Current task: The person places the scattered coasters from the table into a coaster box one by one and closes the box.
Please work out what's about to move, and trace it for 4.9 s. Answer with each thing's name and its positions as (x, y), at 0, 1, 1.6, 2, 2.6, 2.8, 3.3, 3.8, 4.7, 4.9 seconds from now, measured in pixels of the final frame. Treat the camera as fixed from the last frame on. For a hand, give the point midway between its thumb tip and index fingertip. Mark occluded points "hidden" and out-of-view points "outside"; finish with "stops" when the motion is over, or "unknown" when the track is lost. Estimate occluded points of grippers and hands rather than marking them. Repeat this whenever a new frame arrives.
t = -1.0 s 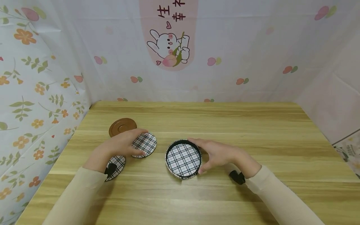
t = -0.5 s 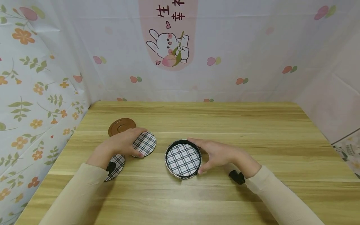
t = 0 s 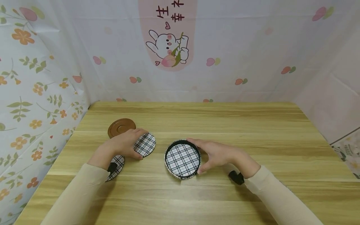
black-and-white plaid coaster: (143, 144) (146, 151) (151, 151) (153, 150) (166, 153) (171, 154) (181, 156) (184, 158) stops
left hand: (147, 145) (151, 151) (155, 152) (157, 152) (169, 155) (174, 156) (185, 159) (189, 161) (170, 156) (156, 154)

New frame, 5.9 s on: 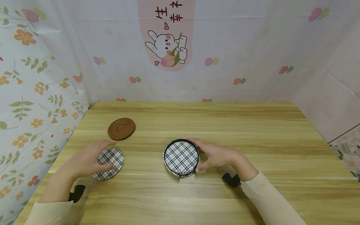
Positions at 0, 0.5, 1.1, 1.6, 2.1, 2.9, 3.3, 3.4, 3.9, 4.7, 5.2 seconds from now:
black-and-white plaid coaster: (108, 164) (110, 163) (109, 163) (111, 162) (120, 159) (134, 157) (144, 156) (146, 156) (160, 154) (180, 155) (184, 156)
left hand: (118, 156) (117, 161) (116, 163) (118, 162) (125, 160) (139, 159) (149, 158) (151, 158) (165, 157) (183, 157) (189, 159)

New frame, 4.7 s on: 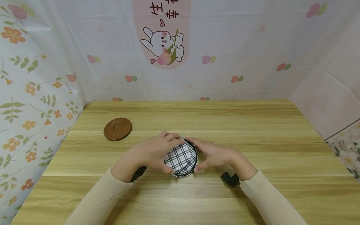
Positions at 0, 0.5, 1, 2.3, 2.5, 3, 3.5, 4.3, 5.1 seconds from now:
round brown wooden coaster: (118, 129) (118, 129) (118, 129) (118, 129) (118, 129) (119, 128) (120, 128) (123, 133) (132, 137)
left hand: (181, 157) (187, 159) (186, 159) (127, 134) (122, 131) (123, 126) (123, 129) (127, 133) (135, 138)

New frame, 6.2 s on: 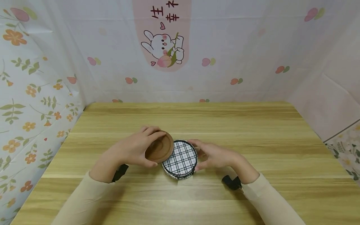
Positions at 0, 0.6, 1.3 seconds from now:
round brown wooden coaster: (159, 147) (175, 153) hidden
left hand: (163, 150) (179, 157) unknown

